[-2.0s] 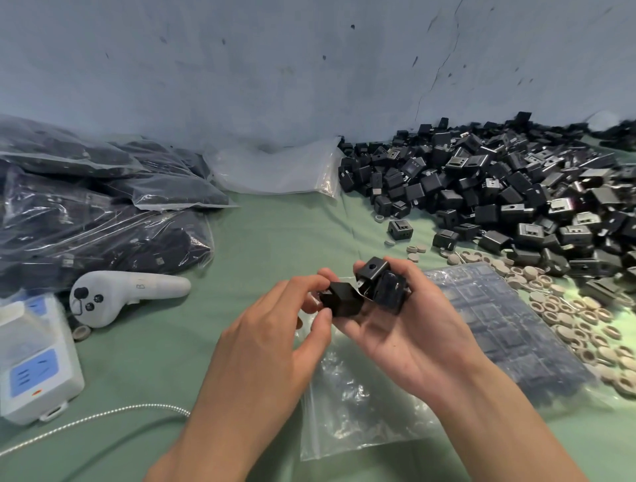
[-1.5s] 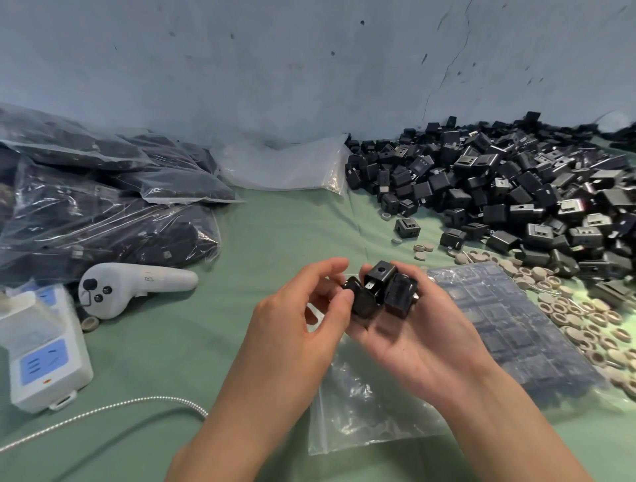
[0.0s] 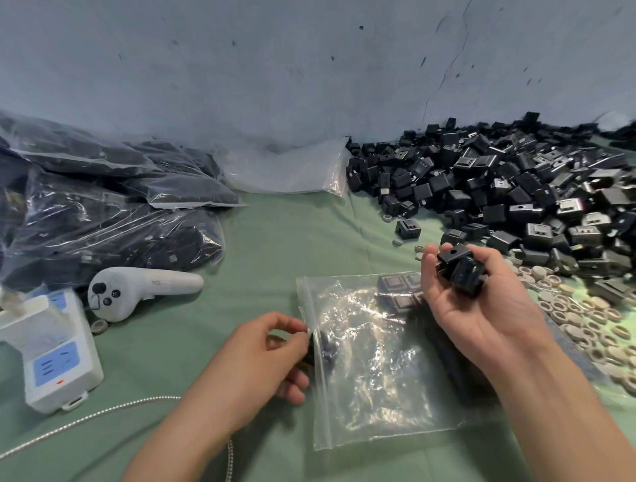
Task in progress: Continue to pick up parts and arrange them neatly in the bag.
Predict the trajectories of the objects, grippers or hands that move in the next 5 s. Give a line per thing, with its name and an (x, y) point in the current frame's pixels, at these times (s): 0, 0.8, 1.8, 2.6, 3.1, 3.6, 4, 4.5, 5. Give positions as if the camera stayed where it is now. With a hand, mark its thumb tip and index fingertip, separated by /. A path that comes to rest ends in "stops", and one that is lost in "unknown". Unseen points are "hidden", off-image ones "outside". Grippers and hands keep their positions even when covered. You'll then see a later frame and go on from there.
clear zip bag of chargers: (437, 356) (443, 355) (447, 355) (446, 355) (455, 363) (455, 363) (456, 370) (454, 368) (447, 367)
black USB charger: (323, 350) (381, 348) (409, 330) stops
black USB charger: (453, 261) (475, 262) (477, 264) (451, 243) (354, 286) (281, 317) (330, 373) (355, 372) (366, 368)
black USB charger: (469, 276) (489, 276) (493, 276) (462, 279) (390, 313) (460, 323) (505, 343) (500, 333) (467, 276)
left hand: (302, 337)/(304, 336) (382, 366)/(359, 351) (386, 353)/(409, 349) (303, 317)/(330, 321) (370, 295)/(370, 266) (286, 323)/(285, 296) (300, 384)/(315, 335) (331, 335)/(329, 315) (323, 340)/(325, 347)
right hand: (464, 240)/(442, 240) (481, 241)/(456, 237) (483, 243)/(461, 237) (471, 218)/(429, 238) (366, 265)/(335, 277) (466, 269)/(429, 277) (530, 292)/(490, 291) (523, 282)/(487, 282) (480, 227)/(453, 236)

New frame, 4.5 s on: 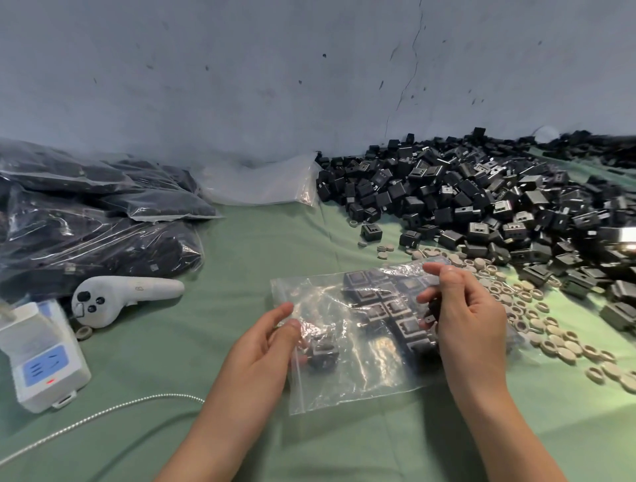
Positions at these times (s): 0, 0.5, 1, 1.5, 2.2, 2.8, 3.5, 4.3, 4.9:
black USB charger: (321, 351) (332, 351) (350, 347) (359, 345) (366, 343) (384, 338) stops
black USB charger: (435, 307) (411, 265) (421, 251) (418, 255) (417, 254) (417, 255) (417, 257) (420, 249) (334, 251)
left hand: (299, 319)/(298, 304) (294, 328)/(297, 334) (324, 314)/(326, 323) (339, 314)/(338, 321) (326, 308)/(333, 320) (364, 313)/(368, 323) (358, 320)/(360, 322) (303, 317)/(304, 327) (247, 274)/(257, 282)
right hand: (450, 265)/(424, 267) (419, 224)/(399, 232) (406, 227)/(389, 240) (401, 233)/(388, 245) (403, 232)/(387, 243) (402, 233)/(388, 244) (400, 235)/(386, 246) (403, 243)/(393, 229) (331, 259)/(330, 236)

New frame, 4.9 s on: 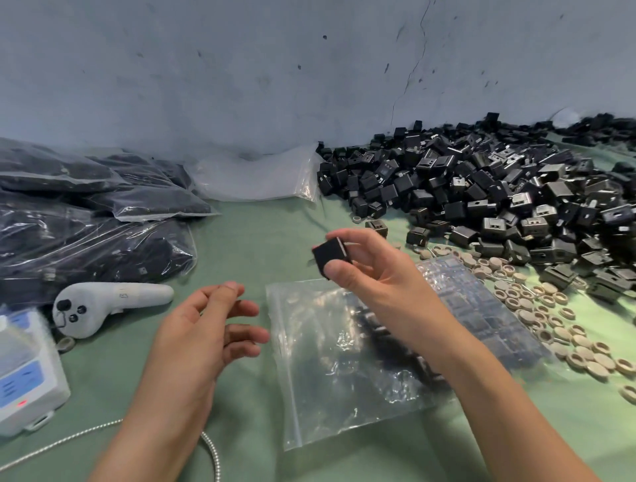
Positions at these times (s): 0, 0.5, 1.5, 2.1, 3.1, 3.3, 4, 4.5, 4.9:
clear zip bag of chargers: (402, 348) (402, 348) (401, 358) (405, 356) (406, 357) (407, 356) (409, 352) (397, 352) (391, 340)
black USB charger: (331, 256) (261, 299) (303, 384) (344, 391) (402, 388) (408, 385) (414, 387) hidden hidden
left hand: (234, 283)/(246, 292) (241, 277)/(280, 292) (276, 360)/(269, 316) (333, 368)/(315, 321) (368, 361)/(365, 371) (362, 358)/(355, 367) (371, 367)/(367, 376) (288, 335)/(291, 352) (264, 295)/(257, 294)
right hand: (327, 266)/(327, 239) (246, 322)/(257, 281) (404, 253)/(395, 229) (422, 259)/(414, 235) (421, 260)/(412, 238) (417, 260)/(406, 241) (390, 288)/(377, 281) (367, 300)/(358, 273) (381, 280)/(385, 237)

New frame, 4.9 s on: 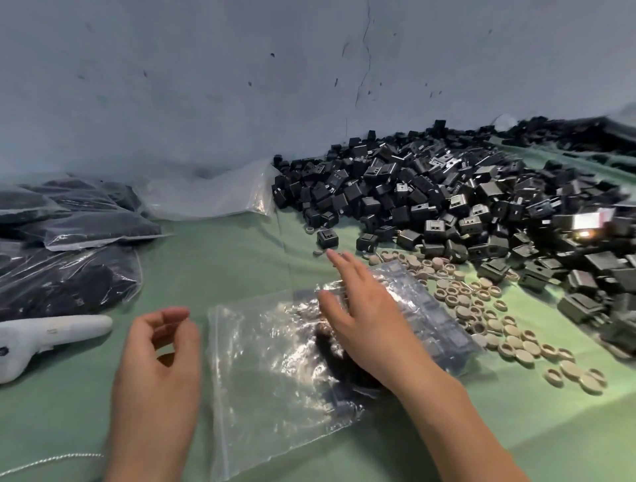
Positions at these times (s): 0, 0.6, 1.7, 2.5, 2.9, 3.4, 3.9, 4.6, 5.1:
clear zip bag of chargers: (338, 363) (338, 363) (338, 363) (338, 363) (338, 363) (338, 363) (348, 354) stops
black USB charger: (327, 238) (327, 238) hidden (323, 221) (233, 251) (213, 372) (230, 363) (264, 310) (271, 307)
handful of black USB chargers: hidden hidden (379, 197) (434, 244) (404, 259) (387, 283) (368, 275) (344, 269) (340, 271)
left hand: (198, 315)/(189, 315) (418, 240)/(387, 220) (382, 155)/(400, 176) (331, 233)/(327, 231) (257, 237)/(241, 236) (232, 383)/(219, 314) (196, 354)/(193, 338) (227, 315)/(244, 293) (245, 312)/(256, 296)
right hand: (320, 289)/(324, 246) (445, 233)/(443, 219) (446, 229)/(432, 221) (454, 217)/(434, 211) (419, 227)/(399, 222) (398, 256)/(386, 250) (373, 246)/(364, 246) (351, 239)/(344, 235) (346, 241)/(340, 235)

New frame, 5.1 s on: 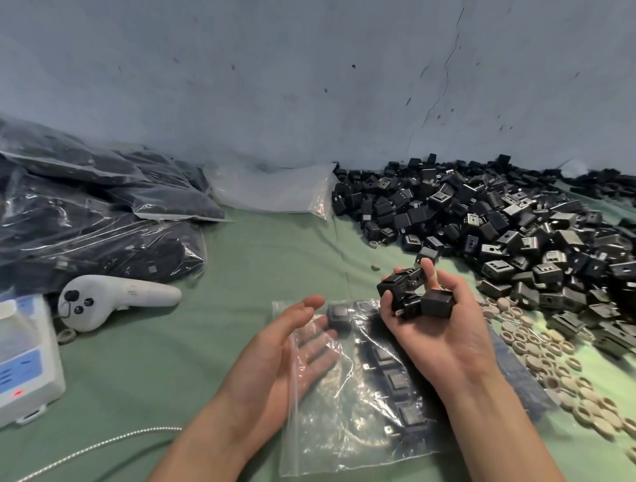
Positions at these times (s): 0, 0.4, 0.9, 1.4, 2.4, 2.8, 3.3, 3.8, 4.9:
handful of black USB chargers: (414, 294) (414, 294) (416, 293) (392, 293) (378, 285) (438, 299) (398, 309) (395, 312) (393, 313)
black USB charger: hidden hidden hidden (377, 283) (276, 324) (264, 358) (270, 356) (279, 344) (296, 355)
left hand: (324, 317)/(328, 302) (324, 317)/(328, 300) (335, 321)/(337, 305) (255, 312)/(271, 308) (289, 329)/(280, 306) (282, 365)/(257, 357) (282, 370)/(265, 364) (277, 354)/(265, 336) (277, 360)/(287, 349)
right hand: (428, 265)/(419, 258) (428, 265)/(421, 258) (425, 264)/(419, 259) (392, 275)/(393, 252) (354, 287)/(356, 271) (418, 289)/(418, 278) (381, 308)/(388, 296) (381, 308)/(390, 299) (378, 310)/(385, 302)

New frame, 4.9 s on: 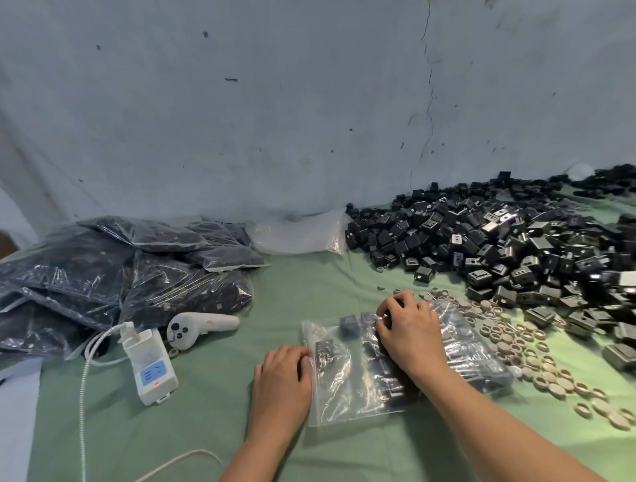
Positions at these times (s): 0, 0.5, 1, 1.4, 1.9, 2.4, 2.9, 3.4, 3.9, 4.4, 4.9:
handful of black USB chargers: (388, 319) (389, 319) (390, 317) (389, 318) (392, 315) (390, 300) (315, 369) (402, 336) (408, 340) (404, 339) (400, 348)
black USB charger: (320, 356) (334, 351) (349, 347) (351, 342) (351, 342) (345, 346) stops
black USB charger: hidden hidden hidden hidden hidden hidden (284, 353) (289, 353) (309, 362) (312, 362) hidden
left hand: (305, 357)/(312, 350) (323, 337)/(317, 320) (336, 343)/(322, 325) (327, 335)/(335, 326) (321, 331)/(330, 322) (281, 350)/(291, 348) (282, 343)/(286, 346) (291, 368)/(287, 345) (306, 359)/(299, 345) (318, 343)/(296, 331) (334, 333)/(323, 353)
right hand: (376, 317)/(381, 311) (376, 317)/(381, 315) (376, 316)/(381, 314) (377, 316)/(381, 314) (378, 318)/(379, 306) (374, 306)/(371, 287) (308, 364)/(288, 325) (393, 329)/(396, 321) (395, 330)/(397, 326) (386, 329)/(394, 329) (406, 352)/(405, 328)

